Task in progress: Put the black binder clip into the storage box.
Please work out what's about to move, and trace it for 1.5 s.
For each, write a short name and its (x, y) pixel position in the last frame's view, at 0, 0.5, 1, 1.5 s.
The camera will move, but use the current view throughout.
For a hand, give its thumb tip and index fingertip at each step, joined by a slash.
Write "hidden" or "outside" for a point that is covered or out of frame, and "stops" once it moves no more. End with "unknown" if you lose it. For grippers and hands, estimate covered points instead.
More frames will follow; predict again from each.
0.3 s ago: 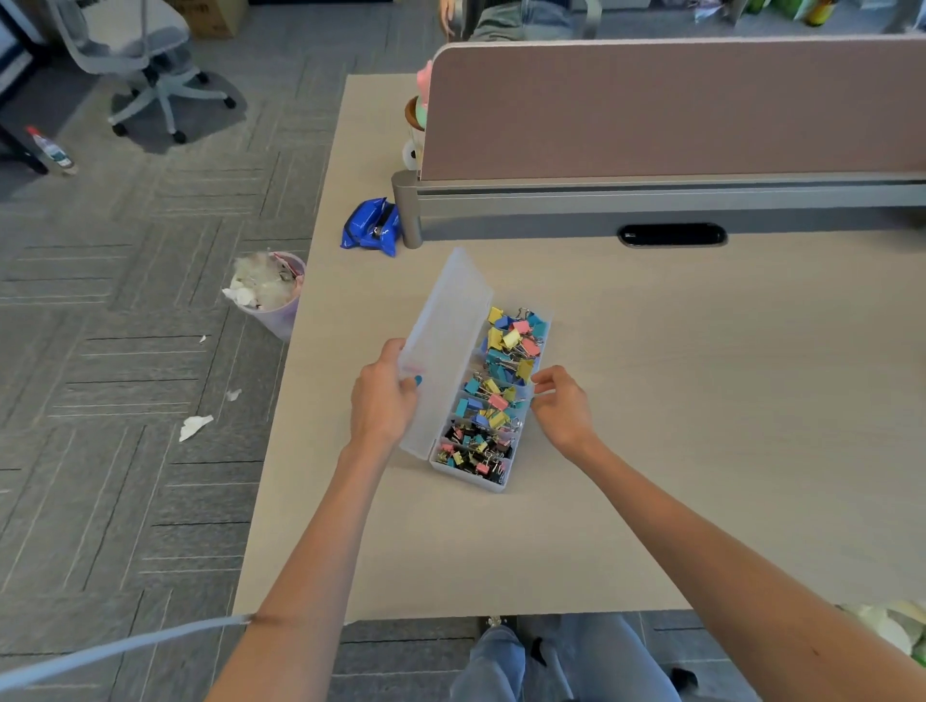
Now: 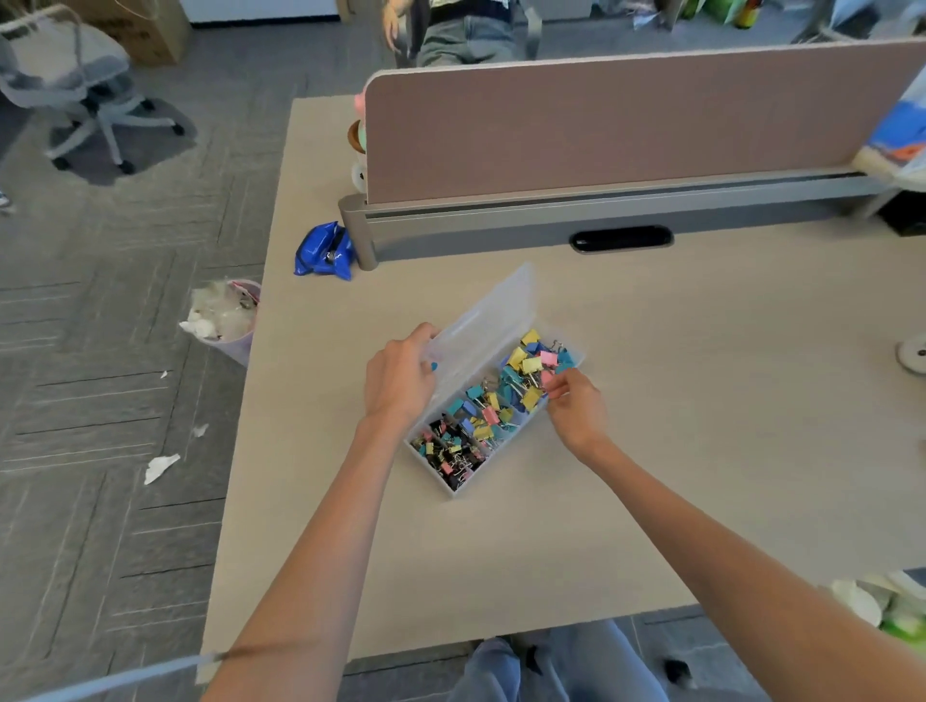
translucent plastic storage box of binder clips: (492, 407) (540, 377) stops
left hand: (416, 361)/(435, 332) (487, 328)/(509, 319) (525, 402)/(529, 365) (511, 411)/(532, 376)
right hand: (563, 402)/(548, 390) (614, 366)/(630, 337) (596, 417)/(573, 364) (588, 455)/(568, 381)

